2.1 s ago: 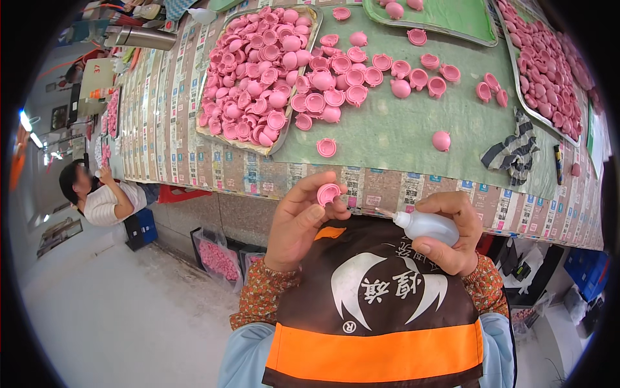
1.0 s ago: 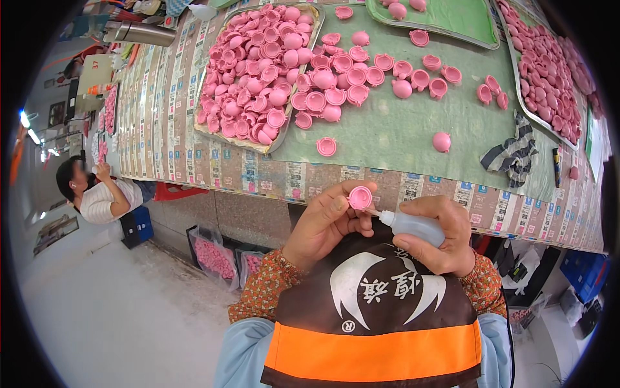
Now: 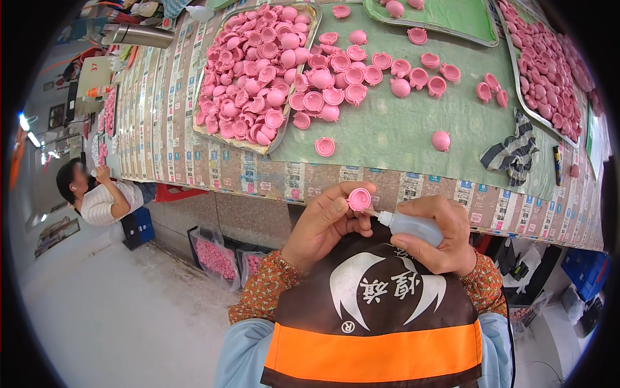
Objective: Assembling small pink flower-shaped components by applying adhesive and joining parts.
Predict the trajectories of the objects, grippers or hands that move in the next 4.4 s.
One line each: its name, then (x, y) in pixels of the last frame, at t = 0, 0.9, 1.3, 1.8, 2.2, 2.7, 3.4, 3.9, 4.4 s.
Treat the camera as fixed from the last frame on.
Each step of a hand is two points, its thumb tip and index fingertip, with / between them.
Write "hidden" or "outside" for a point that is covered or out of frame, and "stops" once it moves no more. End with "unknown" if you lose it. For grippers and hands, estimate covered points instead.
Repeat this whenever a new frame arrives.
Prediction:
translucent glue bottle: (415, 229) (420, 230) (417, 231) (450, 210) (545, 177) (554, 178) (552, 173) stops
pink plastic half shell: (359, 200) (356, 196) (358, 199) (355, 198) (368, 196) (373, 190) (363, 180) (373, 182) (372, 191)
pink plastic half shell: (501, 98) (501, 98) (501, 98) (501, 98) (501, 98) (501, 98) (501, 98) (496, 108) (454, 169)
left hand: (341, 199)/(367, 186) (338, 198)/(364, 184) (340, 198)/(365, 185) (341, 201)/(362, 182) (347, 194)/(376, 179) (355, 183)/(385, 175) (345, 183)/(370, 158) (354, 191)/(375, 157) (357, 202)/(374, 168)
right hand: (396, 244)/(407, 211) (402, 242)/(414, 212) (399, 243)/(410, 214) (441, 229)/(454, 182) (549, 177)/(561, 169) (553, 173)/(564, 174) (526, 149)/(537, 136) (498, 111)/(504, 110) (456, 169)/(462, 163)

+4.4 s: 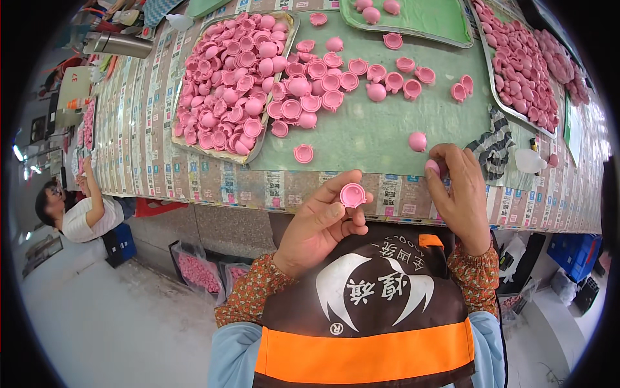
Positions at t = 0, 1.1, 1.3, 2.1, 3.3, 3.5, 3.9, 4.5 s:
pink plastic half shell: (353, 195) (366, 207) (368, 209) (376, 214) (380, 223) (381, 222) (375, 219) (367, 221)
pink plastic half shell: (432, 168) (441, 161) (421, 187) (385, 213) (381, 221) (382, 220) (376, 218) (369, 219)
left hand: (338, 206)/(353, 172) (356, 215)/(366, 191) (362, 217)/(369, 196) (375, 230)/(372, 202) (380, 240)/(370, 208) (380, 239)/(371, 209) (377, 229)/(378, 210) (368, 234)/(362, 205)
right hand: (434, 168)/(440, 162) (444, 169)/(450, 153) (422, 198)/(427, 179) (386, 229)/(390, 204) (386, 237)/(388, 212) (387, 236)/(389, 211) (383, 232)/(384, 208) (372, 233)/(379, 207)

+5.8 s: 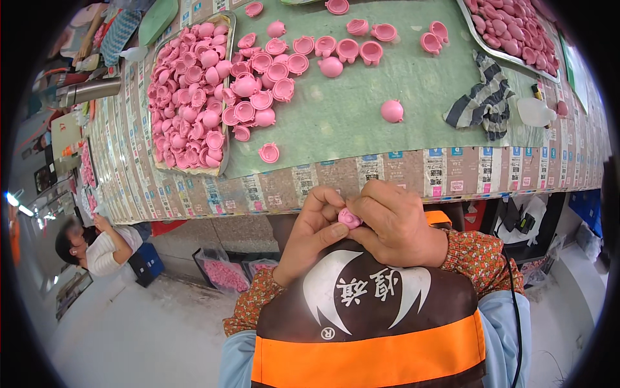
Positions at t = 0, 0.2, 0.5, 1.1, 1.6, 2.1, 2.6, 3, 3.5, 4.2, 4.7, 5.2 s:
pink plastic half shell: (349, 218) (349, 219) (348, 219) (351, 224) (348, 220) (344, 213) (341, 207) (342, 207) (334, 189) outside outside outside
pink plastic half shell: (351, 217) (351, 218) (350, 218) (353, 223) (350, 219) (345, 212) (343, 206) (344, 206) (335, 188) outside outside outside
left hand: (344, 228)/(339, 202) (344, 228)/(338, 202) (346, 229)/(339, 201) (346, 227)/(341, 200) (340, 225)/(337, 197) (331, 218)/(334, 189) (336, 211)/(337, 189) (334, 208)/(340, 197) (335, 186)/(335, 173) outside outside (247, 118)/(252, 105)
right hand: (354, 229)/(353, 208) (353, 229)/(353, 209) (352, 231)/(354, 211) (350, 242)/(352, 215) (347, 232)/(352, 210) (348, 225)/(347, 198) (348, 219)/(354, 199) (346, 221)/(354, 201) (358, 210)/(354, 177) (440, 169)/(442, 143) (540, 154)/(559, 145) (526, 114)/(539, 106)

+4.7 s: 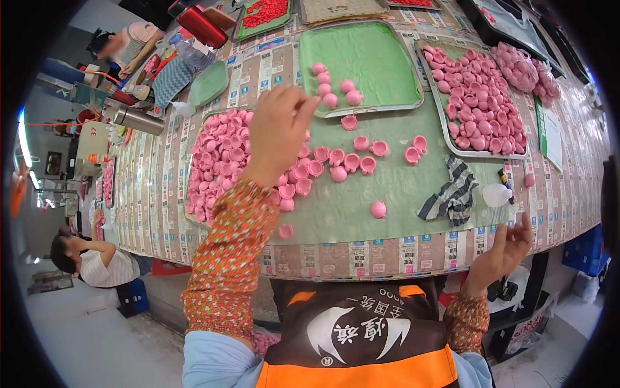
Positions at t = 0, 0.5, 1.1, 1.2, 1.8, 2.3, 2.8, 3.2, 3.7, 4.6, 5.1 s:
translucent glue bottle: (497, 195) (499, 192) (481, 212) (469, 219) (392, 245) (382, 258) (391, 271) (380, 290) (377, 293) (389, 279) (390, 277)
pink plastic half shell: (379, 210) (379, 210) (372, 226) (370, 228) (363, 245) (360, 273) (334, 260) (336, 263) (337, 263) (330, 265) (319, 257)
left hand: (315, 105)/(307, 106) (275, 202)/(280, 192) (380, 214)/(379, 200) (374, 216)/(376, 203) (363, 239)/(358, 232) (348, 267)/(356, 262) (321, 260)/(343, 247) (322, 264)/(343, 248) (324, 267)/(340, 249) (320, 268)/(333, 253) (306, 260)/(319, 239)
right hand: (501, 226)/(520, 214) (493, 194)/(506, 184) (482, 212)/(490, 200) (471, 220)/(479, 205) (372, 252)/(390, 229) (365, 264)/(372, 242) (383, 281)/(389, 250) (368, 300)/(373, 275) (365, 302)/(369, 281) (377, 298)/(385, 261) (382, 297)/(388, 260)

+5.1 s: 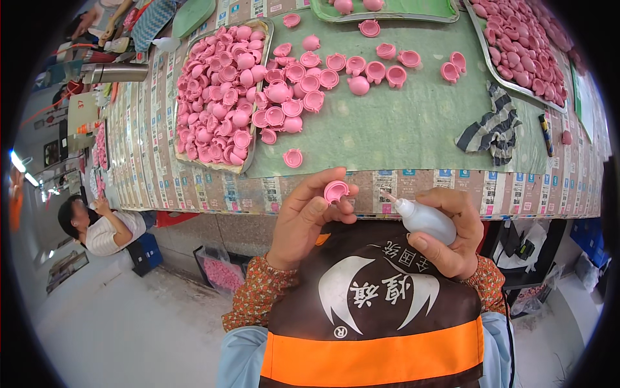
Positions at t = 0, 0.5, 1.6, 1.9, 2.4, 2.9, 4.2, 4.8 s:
translucent glue bottle: (427, 222) (417, 235) (414, 235) (417, 236) (413, 237) (460, 189) (507, 120) (507, 120)
pink plastic half shell: (336, 192) (349, 192) (357, 201) (355, 199) (357, 201) (354, 200) (347, 197) (349, 192)
pink plastic half shell: (449, 72) (449, 72) (449, 72) (449, 72) (449, 72) (449, 72) (449, 72) (429, 93)
left hand: (320, 195)/(336, 169) (324, 184)/(359, 177) (335, 188)/(365, 190) (332, 187)/(364, 190) (336, 189)/(365, 192) (330, 189)/(366, 187) (324, 189)/(355, 182) (325, 189)/(357, 176)
right hand: (414, 246)/(424, 199) (403, 247)/(409, 217) (397, 247)/(403, 221) (401, 248)/(407, 223) (398, 247)/(402, 223) (446, 204)/(462, 159) (524, 138)/(553, 136) (433, 98)/(439, 98)

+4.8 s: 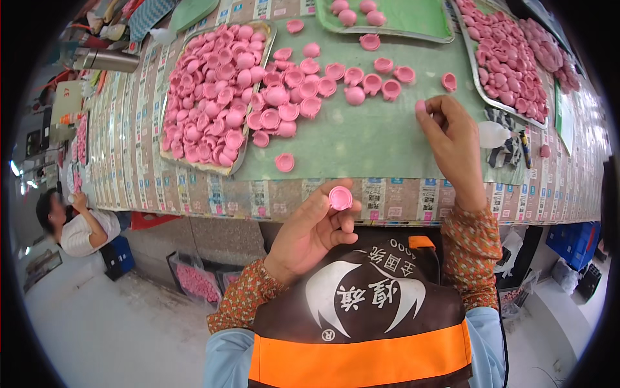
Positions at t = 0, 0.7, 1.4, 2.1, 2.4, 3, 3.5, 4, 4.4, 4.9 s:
pink plastic half shell: (340, 198) (345, 205) (347, 206) (350, 207) (352, 207) (357, 209) (358, 210) (360, 216) (354, 215) (353, 223)
pink plastic half shell: (421, 108) (409, 143) (411, 142) (378, 200) (367, 207) (360, 209) (361, 209) (361, 213) (356, 213) (356, 220)
left hand: (318, 194)/(348, 182) (325, 206)/(351, 185) (329, 207)/(352, 188) (336, 212)/(350, 188) (339, 213)/(350, 189) (345, 217)/(352, 193) (345, 218)/(351, 195) (350, 225)/(352, 202) (355, 226)/(355, 198) (349, 233)/(348, 207)
right hand: (425, 113)/(430, 113) (415, 154)/(423, 137) (414, 152)/(422, 136) (380, 215)/(385, 193) (369, 223)/(375, 198) (361, 226)/(369, 203) (361, 227)/(370, 205) (365, 230)/(369, 209) (362, 228)/(368, 206) (356, 234)/(365, 212)

